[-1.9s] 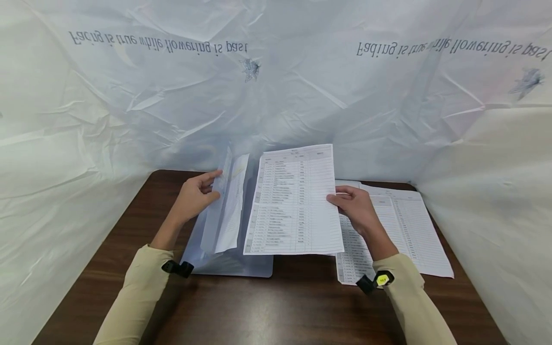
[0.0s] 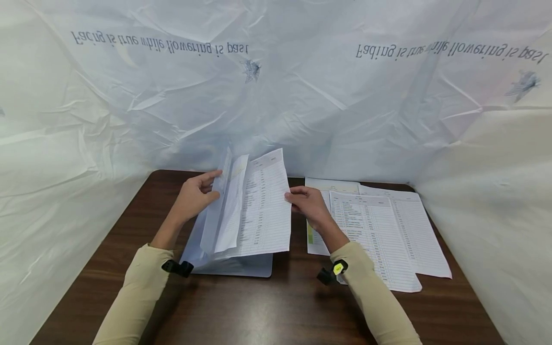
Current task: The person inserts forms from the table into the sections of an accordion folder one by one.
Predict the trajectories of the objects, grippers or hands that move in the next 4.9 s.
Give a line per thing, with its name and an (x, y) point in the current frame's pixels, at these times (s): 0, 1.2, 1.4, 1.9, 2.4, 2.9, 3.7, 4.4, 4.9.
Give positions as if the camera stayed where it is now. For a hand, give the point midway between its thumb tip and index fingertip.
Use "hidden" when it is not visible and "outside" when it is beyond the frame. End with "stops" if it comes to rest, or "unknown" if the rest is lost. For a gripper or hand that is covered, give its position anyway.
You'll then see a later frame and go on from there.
white printed form: (254, 205) (248, 208) stops
right hand: (287, 194) (264, 199) (261, 201) (255, 204) (252, 208) (246, 208) (270, 197) (347, 200) (390, 218)

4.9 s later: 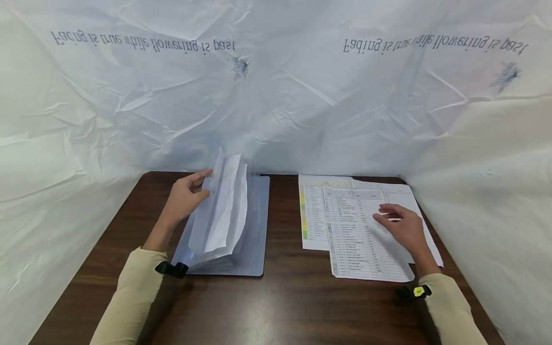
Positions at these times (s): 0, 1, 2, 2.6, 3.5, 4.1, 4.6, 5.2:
white printed form: (363, 231) (363, 231) (363, 232) (363, 233) (362, 230) (364, 232) (360, 225) (345, 215)
right hand: (382, 212) (396, 229) (394, 231) (395, 231) (399, 228) (398, 225) (395, 219) (382, 216)

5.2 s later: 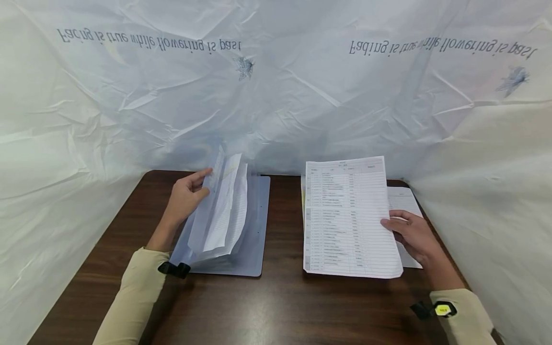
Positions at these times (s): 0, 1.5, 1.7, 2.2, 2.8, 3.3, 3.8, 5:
white printed form: (349, 218) (307, 203) (301, 202) (290, 204) (286, 203) (282, 205) (274, 206) (267, 210)
right hand: (386, 219) (343, 206) (338, 206) (326, 205) (322, 202) (318, 203) (310, 204) (301, 210)

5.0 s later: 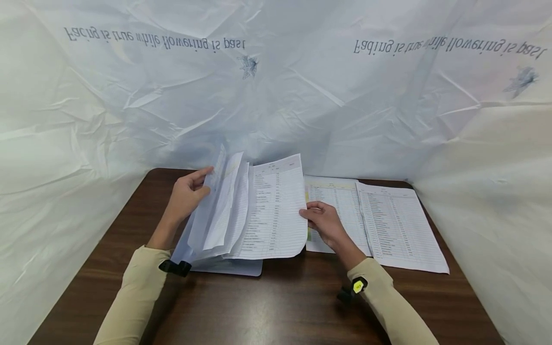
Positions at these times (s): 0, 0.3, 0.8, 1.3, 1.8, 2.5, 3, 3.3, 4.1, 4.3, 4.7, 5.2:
white printed form: (269, 209) (265, 209) (259, 208) (255, 209) stops
right hand: (304, 210) (297, 207) (290, 208) (278, 209) (269, 210) (259, 212) (253, 214) (254, 214) (300, 192) (319, 187) (356, 188) (391, 198)

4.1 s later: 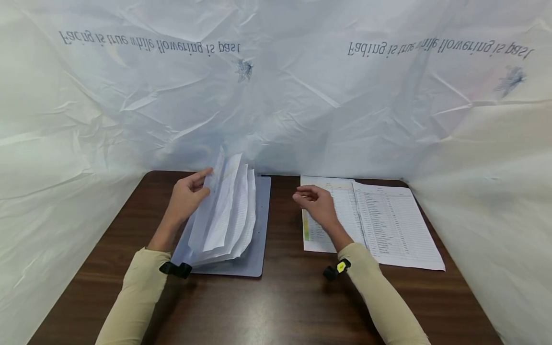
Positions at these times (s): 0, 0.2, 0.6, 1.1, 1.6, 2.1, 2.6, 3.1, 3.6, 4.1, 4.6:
right hand: (297, 193) (316, 188) (352, 188) (387, 197) (409, 208) (425, 216) (428, 228) (428, 232) (429, 234) (431, 235) (439, 235)

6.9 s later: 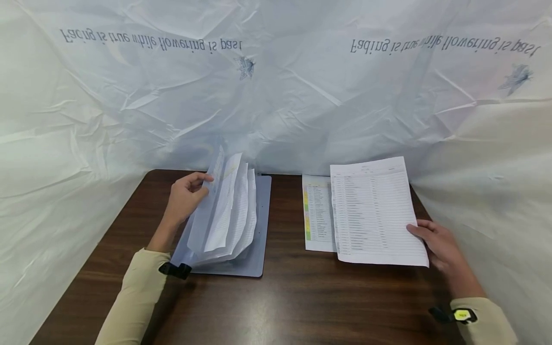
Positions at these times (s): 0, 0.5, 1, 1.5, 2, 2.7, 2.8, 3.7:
white printed form: (374, 212) (353, 210) (335, 209) (320, 209) (307, 213) (302, 216) (299, 216) (293, 214)
right hand: (410, 225) (388, 223) (369, 222) (353, 225) (341, 229) (335, 231) (333, 232) (327, 226)

